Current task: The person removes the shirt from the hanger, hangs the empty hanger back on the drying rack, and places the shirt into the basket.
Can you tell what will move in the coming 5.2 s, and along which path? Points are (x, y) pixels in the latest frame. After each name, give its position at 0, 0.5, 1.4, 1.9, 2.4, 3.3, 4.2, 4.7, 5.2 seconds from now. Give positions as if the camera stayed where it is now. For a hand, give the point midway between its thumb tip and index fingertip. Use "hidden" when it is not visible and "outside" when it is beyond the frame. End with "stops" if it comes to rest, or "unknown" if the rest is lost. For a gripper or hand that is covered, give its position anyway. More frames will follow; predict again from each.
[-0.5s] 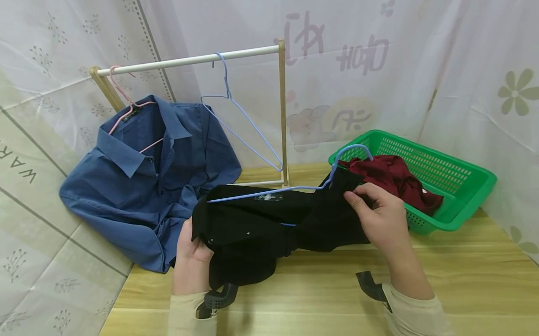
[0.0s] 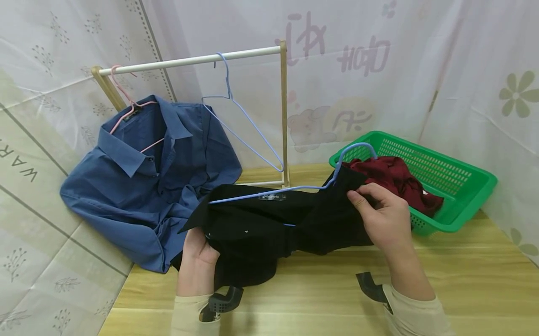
black shirt: (278, 227) (280, 224) (281, 228) (282, 227) (282, 227) (284, 229) (290, 241) stops
light blue plastic hanger: (312, 199) (316, 197) (317, 199) (318, 198) (318, 196) (317, 195) (302, 212) stops
right hand: (361, 196) (367, 195) (368, 194) (373, 193) (375, 193) (372, 192) (344, 205) (342, 206) (340, 207)

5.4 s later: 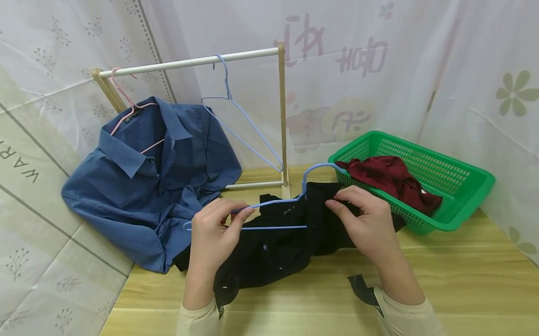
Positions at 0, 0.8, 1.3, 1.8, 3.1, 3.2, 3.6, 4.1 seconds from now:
black shirt: (289, 241) (291, 241) (291, 237) (291, 237) (290, 237) (290, 237) (290, 239) (286, 256)
light blue plastic hanger: (296, 211) (275, 205) (244, 201) (223, 203) (134, 175) (127, 174) (114, 174) (120, 167)
left hand: (260, 210) (234, 205) (198, 204) (171, 205) (70, 209) (63, 208) (54, 199) (67, 189)
right hand: (338, 206) (349, 202) (359, 199) (363, 197) (363, 197) (362, 197) (356, 198) (340, 200)

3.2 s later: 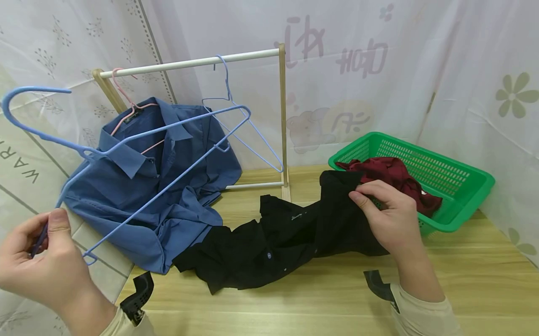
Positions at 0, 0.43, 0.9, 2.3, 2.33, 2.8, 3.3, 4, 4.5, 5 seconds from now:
black shirt: (291, 238) (291, 239) (286, 256) stops
light blue plastic hanger: (128, 175) (114, 174) (121, 167) (147, 142) (148, 142) (154, 137) (165, 136) (171, 137) stops
left hand: (63, 208) (54, 200) (68, 190) (117, 140) (119, 139) (130, 129) (145, 134) (153, 133) (179, 138) (228, 186)
right hand: (362, 198) (356, 199) (340, 200) (296, 127) (296, 127) (293, 129) (293, 126) (293, 128) (297, 139) (308, 185)

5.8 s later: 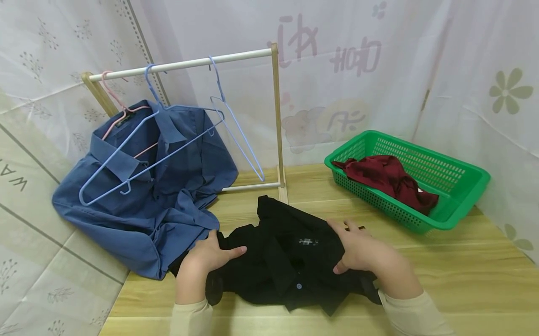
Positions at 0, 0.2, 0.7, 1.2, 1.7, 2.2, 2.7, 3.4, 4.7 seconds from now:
black shirt: (284, 259) (284, 259) (288, 258) (292, 252) (293, 246) (295, 244) (297, 243) (298, 244) (307, 230)
left hand: (238, 238) (238, 240) (255, 226) (286, 219) (298, 236) (283, 231) (299, 237) (301, 243) (309, 224)
right hand: (341, 245) (340, 248) (328, 246) (312, 234) (310, 237) (324, 240) (320, 242) (320, 247) (337, 224)

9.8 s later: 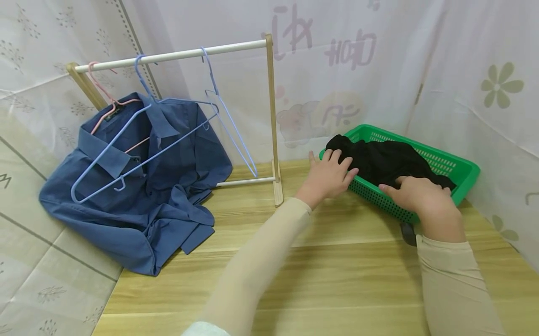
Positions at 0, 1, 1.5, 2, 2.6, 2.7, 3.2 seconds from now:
left hand: (365, 164) (292, 180) (236, 182) (214, 186) (139, 206) (118, 210) (55, 171)
right hand: (399, 183) (360, 175) (332, 164) (313, 157) (286, 120) (284, 115) (281, 104)

